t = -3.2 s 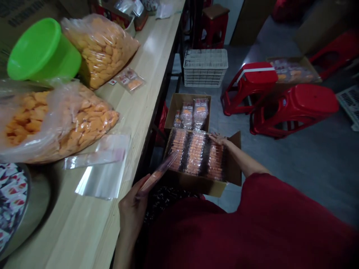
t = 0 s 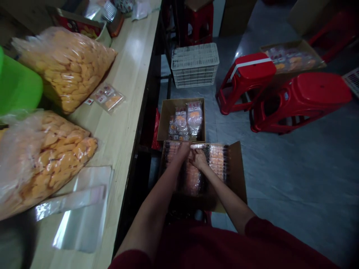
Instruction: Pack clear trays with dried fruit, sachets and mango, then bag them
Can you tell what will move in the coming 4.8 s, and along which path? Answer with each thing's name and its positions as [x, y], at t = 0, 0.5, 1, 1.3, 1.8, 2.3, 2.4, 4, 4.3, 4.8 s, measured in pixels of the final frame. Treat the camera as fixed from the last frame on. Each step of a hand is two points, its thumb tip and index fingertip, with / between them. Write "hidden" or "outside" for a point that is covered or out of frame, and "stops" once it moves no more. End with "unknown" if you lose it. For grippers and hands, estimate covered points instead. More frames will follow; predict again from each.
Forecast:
right hand: [189, 160]/[191, 149] [194, 150]/[194, 143] [189, 145]/[188, 140] [191, 146]/[186, 140] [190, 147]/[186, 140] [178, 152]/[176, 142] [183, 155]/[184, 144] [193, 144]/[196, 142] [196, 143]/[198, 142] [172, 170]/[171, 164]

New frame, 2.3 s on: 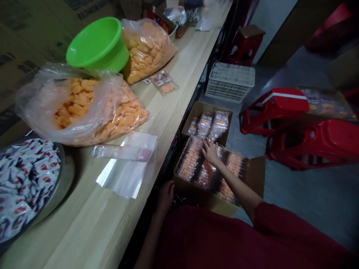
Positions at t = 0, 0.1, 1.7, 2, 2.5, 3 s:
left hand: [172, 186]/[175, 184] [172, 186]/[175, 184] [173, 186]/[176, 184] [172, 186]/[175, 184] [171, 186]/[174, 185] [164, 189]/[166, 179]
right hand: [204, 148]/[204, 139] [207, 152]/[209, 143] [218, 146]/[221, 145] [222, 146]/[223, 146] [198, 160]/[196, 155] [171, 193]/[166, 193]

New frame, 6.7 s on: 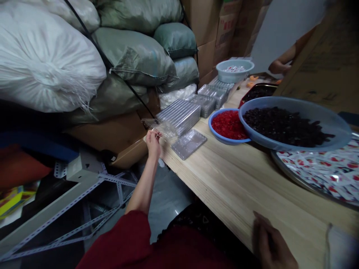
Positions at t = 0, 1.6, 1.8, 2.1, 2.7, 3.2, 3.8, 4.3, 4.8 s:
clear plastic compartment tray: [155, 129] [255, 198] stops
red dried fruit piece: hidden hidden hidden hidden hidden [278, 119] [297, 217] [288, 210] [280, 204]
left hand: [157, 131]/[157, 135] [271, 122]/[272, 118] unknown

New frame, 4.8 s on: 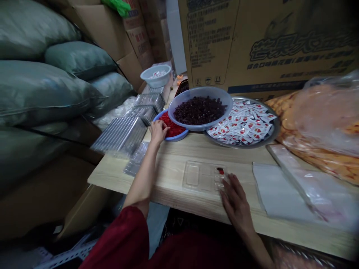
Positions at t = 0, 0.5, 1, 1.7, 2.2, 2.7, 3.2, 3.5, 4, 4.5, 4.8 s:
red dried fruit piece: hidden hidden hidden hidden hidden hidden hidden hidden [210, 168] [225, 184] [221, 181]
left hand: [168, 126]/[166, 127] [188, 119]/[186, 115] [223, 170]/[226, 171] unknown
right hand: [223, 194]/[222, 181] [227, 193]/[226, 182] [237, 192]/[232, 183] [225, 193]/[226, 181] [228, 193]/[226, 184] [232, 193]/[229, 184] [235, 193]/[230, 186] [233, 194]/[229, 184] [230, 191]/[227, 179] [252, 148]/[247, 141] [223, 135]/[217, 128]

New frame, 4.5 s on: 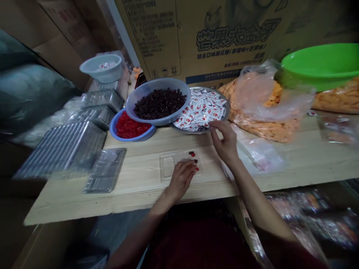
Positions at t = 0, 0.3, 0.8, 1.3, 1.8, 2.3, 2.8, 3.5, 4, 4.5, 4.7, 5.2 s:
white and red sachet: hidden hidden [211, 130] [182, 169] stops
orange mango piece: hidden hidden hidden hidden hidden hidden hidden hidden hidden [278, 91] [293, 97] [177, 158]
left hand: [194, 174]/[200, 168] [186, 171]/[192, 165] [192, 130]/[195, 127] [188, 120]/[192, 120] [179, 151]/[181, 148] [182, 161]/[182, 158] [181, 160]/[180, 155] [136, 167]/[135, 163] [147, 174]/[147, 170] [147, 175]/[148, 170] [151, 167]/[151, 163] [172, 158]/[172, 158]
right hand: [211, 131]/[206, 127] [189, 125]/[183, 119] [210, 132]/[210, 132] [185, 170]/[180, 163] [191, 176]/[186, 172] [186, 183]/[182, 180] [184, 179]/[178, 173] [299, 88]/[293, 87] unknown

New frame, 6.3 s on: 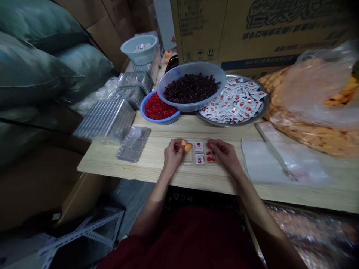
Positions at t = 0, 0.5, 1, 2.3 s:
left hand: [183, 147]/[182, 144] [184, 146]/[186, 145] [184, 151]/[184, 148] [208, 152]/[208, 146]
right hand: [210, 145]/[207, 144] [321, 131]/[315, 128] unknown

